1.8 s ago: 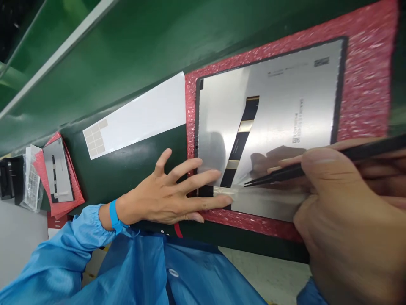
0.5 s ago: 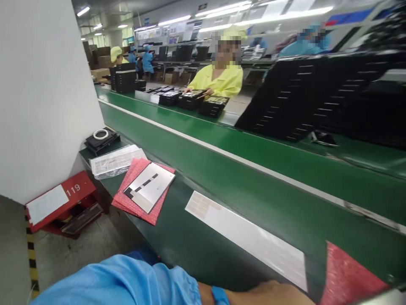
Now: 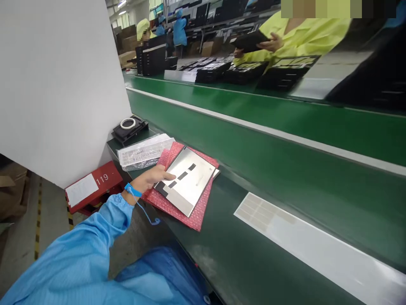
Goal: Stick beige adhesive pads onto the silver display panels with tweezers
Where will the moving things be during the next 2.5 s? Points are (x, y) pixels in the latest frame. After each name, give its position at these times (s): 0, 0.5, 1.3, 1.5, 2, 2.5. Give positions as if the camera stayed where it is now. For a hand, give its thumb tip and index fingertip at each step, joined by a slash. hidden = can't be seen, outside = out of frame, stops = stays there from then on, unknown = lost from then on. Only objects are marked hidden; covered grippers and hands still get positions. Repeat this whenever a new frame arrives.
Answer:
black tweezers: hidden outside (391, 271) (395, 274) (390, 274) (389, 274)
left hand: (183, 177)/(179, 180) (256, 211)/(255, 207) (304, 260)/(313, 248) stops

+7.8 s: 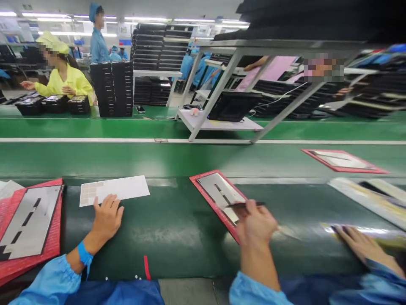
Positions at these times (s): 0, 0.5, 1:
black tweezers: (244, 205) (263, 208) (239, 226)
beige adhesive pad: (221, 205) (244, 214) (224, 236)
left hand: (122, 208)/(124, 203) (214, 226)/(206, 215) (188, 229)/(184, 214)
right hand: (242, 196)/(244, 203) (262, 199)/(263, 206) (236, 222)/(240, 225)

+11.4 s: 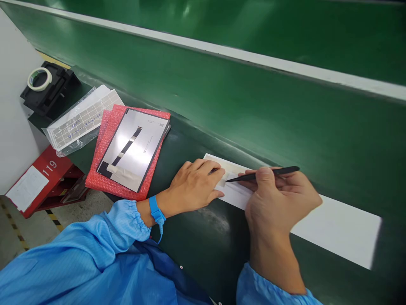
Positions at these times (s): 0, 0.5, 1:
black tweezers: (262, 175) (302, 187) outside
beige adhesive pad: (221, 181) (248, 188) outside
left hand: (220, 192)/(221, 177) (216, 190)/(217, 172) outside
right hand: (258, 169)/(262, 173) (305, 178)/(298, 183) unknown

